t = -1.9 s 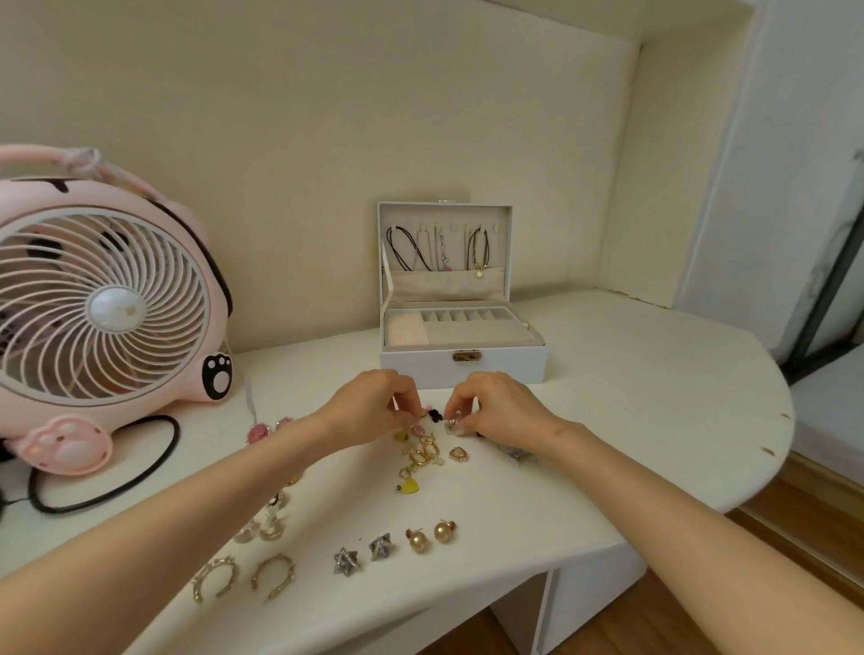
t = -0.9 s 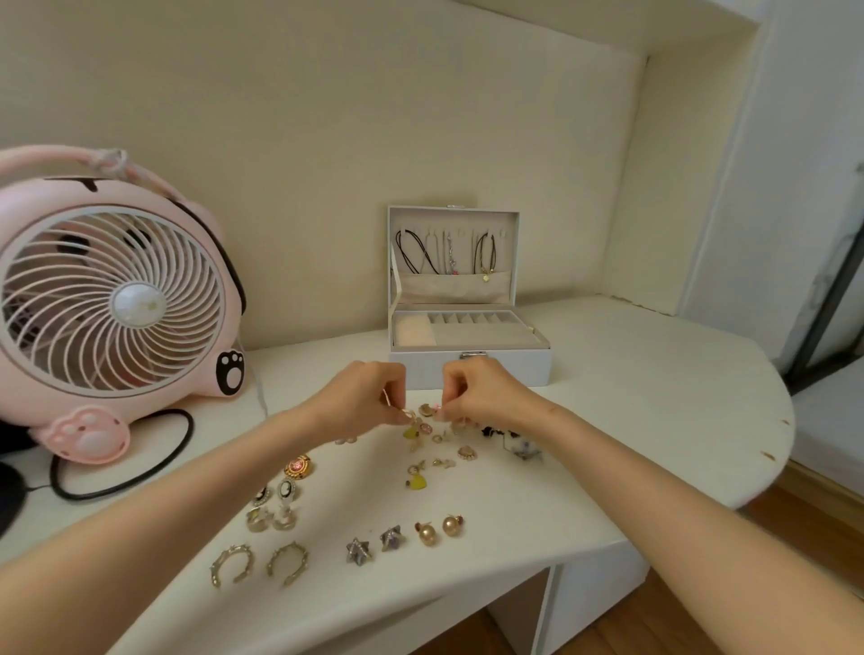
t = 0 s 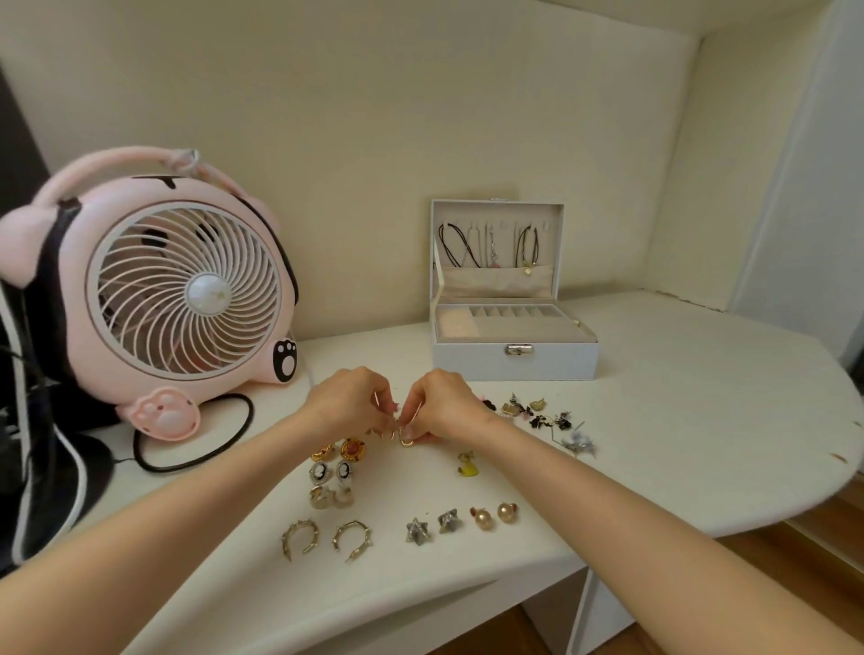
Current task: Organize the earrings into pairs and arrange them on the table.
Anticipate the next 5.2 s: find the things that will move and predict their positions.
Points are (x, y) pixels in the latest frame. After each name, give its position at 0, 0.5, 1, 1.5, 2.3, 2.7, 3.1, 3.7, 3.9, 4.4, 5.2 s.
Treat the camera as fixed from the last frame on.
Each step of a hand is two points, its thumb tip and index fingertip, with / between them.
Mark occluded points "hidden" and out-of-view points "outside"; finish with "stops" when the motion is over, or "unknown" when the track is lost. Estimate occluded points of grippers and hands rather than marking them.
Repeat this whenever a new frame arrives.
yellow heart earring: (467, 469) (467, 469) (467, 469) (467, 469) (469, 468) (458, 467) (456, 466) (422, 456) (411, 453) (384, 446) (379, 462)
yellow heart earring: hidden hidden hidden hidden hidden (462, 425) hidden hidden hidden (431, 446) (409, 462)
left hand: (402, 428)/(390, 419) (394, 416)/(392, 406) (376, 417)/(376, 406) (396, 437)/(391, 421) (471, 466)/(463, 447) (460, 455)/(451, 449) (464, 452)/(454, 439) (426, 417)/(413, 417) (416, 425)/(415, 415) (398, 441)/(400, 438) (389, 458)/(394, 425)
right hand: (402, 441)/(403, 426) (417, 423)/(407, 412) (395, 427)/(392, 416) (405, 442)/(403, 422) (468, 400)/(471, 394) (457, 418)/(460, 412) (449, 425)/(455, 419) (443, 400)/(447, 394) (432, 406)/(425, 389) (431, 438)/(419, 431) (406, 461)/(407, 436)

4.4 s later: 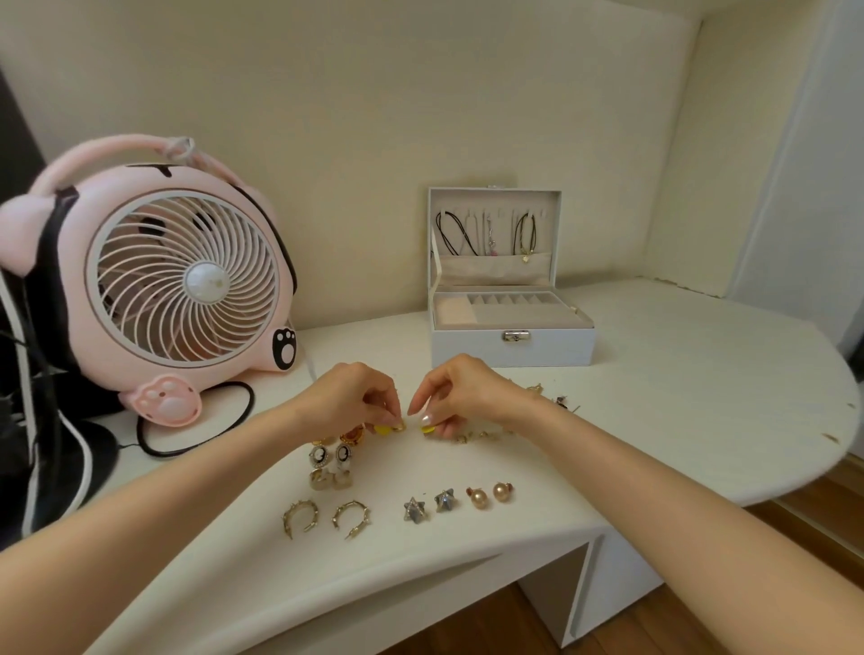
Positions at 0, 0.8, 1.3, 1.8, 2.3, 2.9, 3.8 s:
yellow heart earring: (429, 429) (408, 446) stops
left hand: (396, 425)/(398, 422) (387, 442)/(392, 410) (381, 398)/(376, 385) (385, 415)/(379, 401) (423, 407)/(417, 395) (476, 424)/(474, 418) (459, 401)/(450, 396)
right hand: (429, 422)/(417, 415) (404, 445)/(405, 420) (415, 418)/(408, 408) (427, 405)/(417, 400) (475, 395)/(465, 395) (492, 398)/(479, 397) (487, 415)/(481, 411)

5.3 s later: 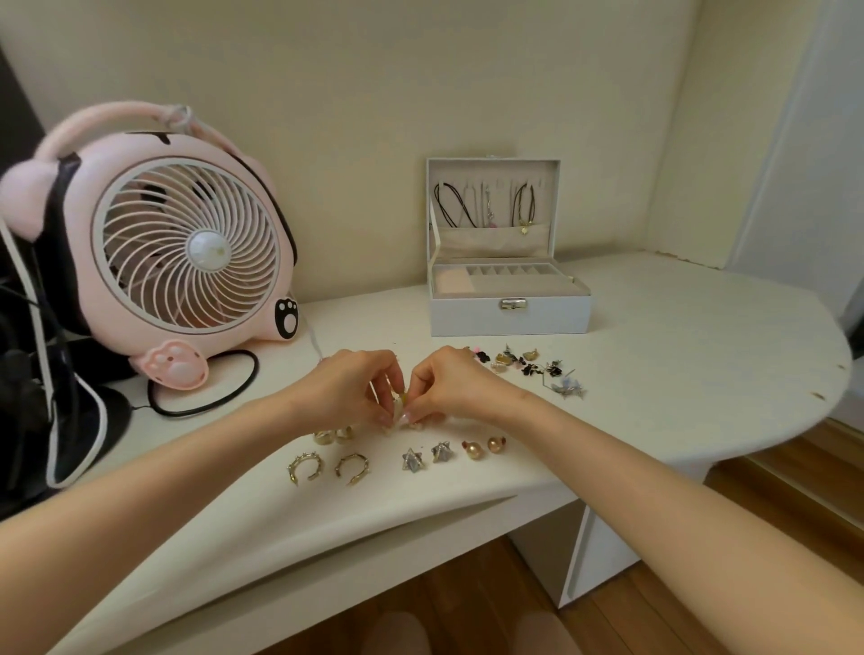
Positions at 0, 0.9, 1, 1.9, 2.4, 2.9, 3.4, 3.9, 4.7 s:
pearl wreath earring: (460, 400) (460, 400) (460, 400) (460, 400) (464, 403) (455, 383) (445, 362) (432, 371) hidden
pearl wreath earring: (480, 374) (480, 374) (480, 374) (480, 374) (483, 374) (473, 367) (461, 360) (444, 371) (425, 404)
left hand: (389, 424)/(401, 393) (391, 430)/(392, 398) (392, 429)/(393, 391) (441, 387)/(435, 381) (471, 398)/(466, 390) (464, 379)/(458, 378) (444, 356)/(456, 357) (440, 370)/(423, 370) (394, 425)/(397, 416)
right hand: (404, 422)/(410, 415) (402, 424)/(398, 409) (403, 423)/(401, 407) (484, 372)/(475, 364) (475, 372)/(484, 364) (483, 372)/(482, 367) (468, 354)/(454, 350) (451, 373)/(443, 367) (422, 426)/(401, 394)

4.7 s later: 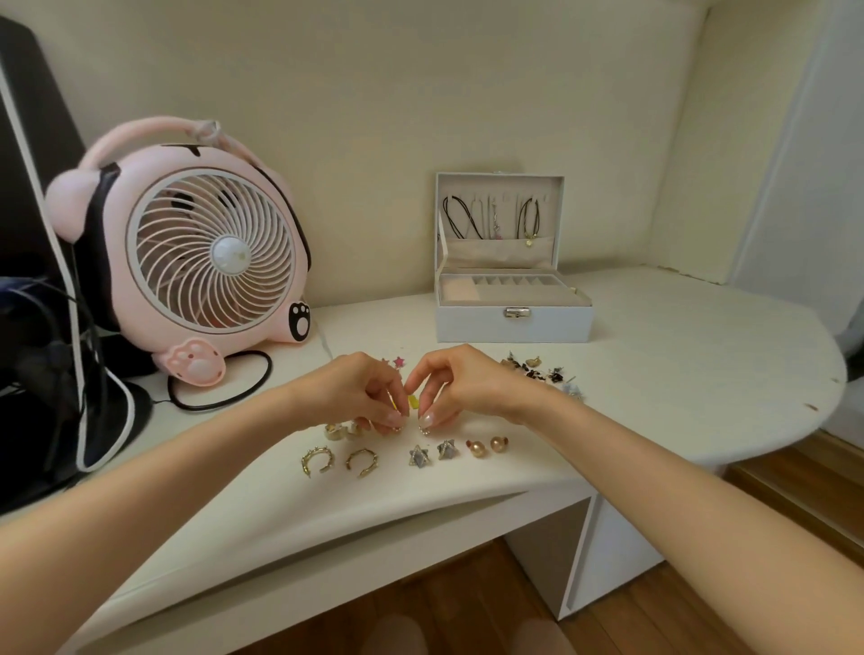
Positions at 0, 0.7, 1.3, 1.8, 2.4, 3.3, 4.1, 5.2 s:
pearl wreath earring: (431, 404) (414, 434) (420, 431) (420, 437) (418, 433) stops
left hand: (402, 423)/(405, 415) (402, 437)/(398, 424) (403, 422)/(398, 419) (408, 430)/(403, 427) (411, 421)/(408, 420) (396, 425)/(393, 417) (366, 387)/(374, 393) (379, 380)/(388, 385)
right hand: (429, 425)/(409, 394) (418, 430)/(397, 388) (426, 424)/(402, 385) (424, 428)/(396, 389) (418, 421)/(406, 389) (419, 434)/(396, 396) (425, 395)/(407, 370) (404, 402)/(409, 396)

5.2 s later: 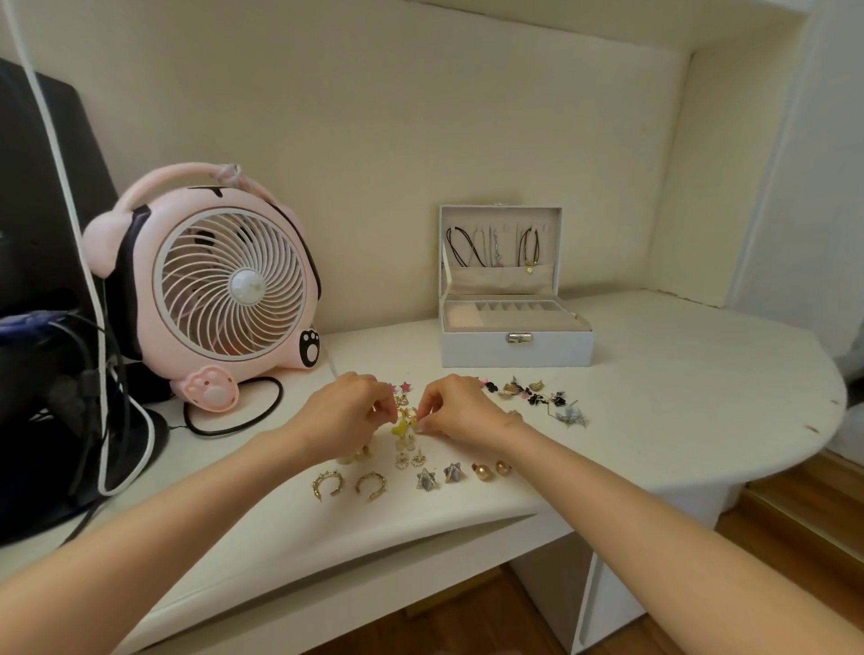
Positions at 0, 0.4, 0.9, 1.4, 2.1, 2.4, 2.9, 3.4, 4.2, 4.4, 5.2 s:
pink gem drop earring: hidden hidden hidden (474, 395) (458, 384) (447, 384) (427, 383) (435, 377) (429, 384) (429, 386) hidden
dark red gem stud earring: (476, 382) (476, 382) (476, 382) (476, 382) (476, 381) (469, 387) (457, 375) (458, 363) (453, 373) (468, 368) (498, 375)
left hand: (387, 405)/(395, 410) (362, 399)/(409, 385) (373, 405)/(414, 391) (437, 381)/(447, 369) (462, 383)/(463, 380) (440, 368)/(439, 363) (433, 374)/(432, 379) (434, 372)/(439, 374) (433, 388)/(436, 380) (431, 387)/(437, 374) (480, 378)/(480, 374)
right hand: (411, 427)/(416, 421) (439, 404)/(431, 407) (473, 383)/(450, 384) (488, 372)/(480, 368) (467, 377)/(468, 374) (466, 383)/(467, 380) (461, 369)/(450, 366) (458, 359)/(450, 362) (450, 373)/(446, 369) (465, 371)/(462, 366) (523, 380)/(514, 374)

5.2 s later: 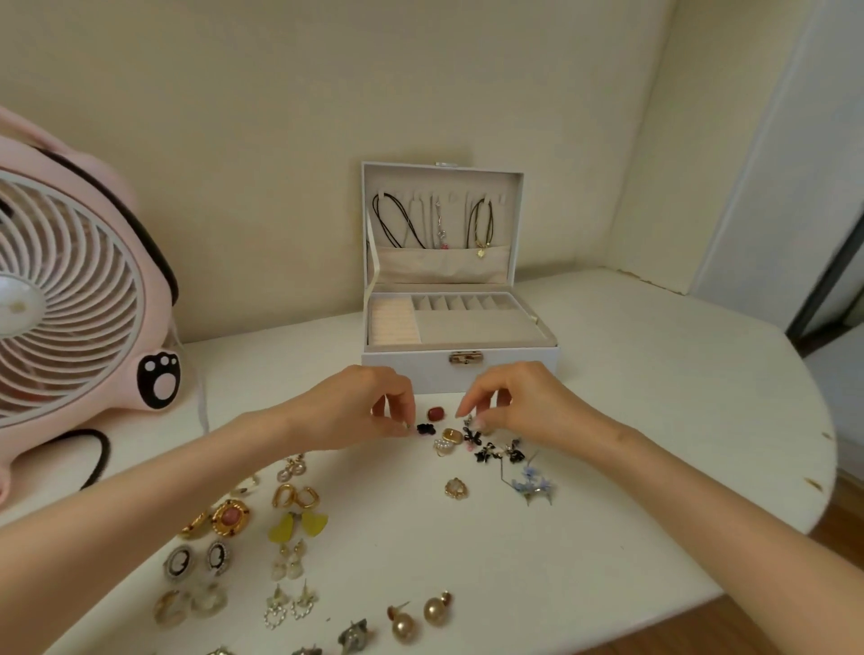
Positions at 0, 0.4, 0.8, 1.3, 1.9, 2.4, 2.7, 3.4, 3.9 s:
pink gem drop earring: hidden (486, 427) (486, 427) (477, 416) (378, 402) (361, 434) (358, 432) (362, 432) hidden
dark red gem stud earring: (436, 413) (436, 413) (436, 413) (436, 413) (436, 413) (436, 414) (435, 414) (435, 416) (416, 410)
left hand: (411, 424)/(412, 417) (432, 436)/(444, 430) (449, 451)/(450, 443) (402, 402)/(413, 403) (383, 398)/(381, 374) (354, 433)/(349, 406) (357, 433)/(352, 413) (395, 396)/(401, 390) (425, 417)/(418, 409)
right hand: (470, 424)/(458, 416) (503, 421)/(492, 420) (509, 415)/(495, 410) (483, 421)/(489, 419) (375, 397)/(378, 394) (353, 428)/(376, 421) (351, 426)/(376, 418) (428, 415)/(432, 406) (431, 397)/(438, 394)

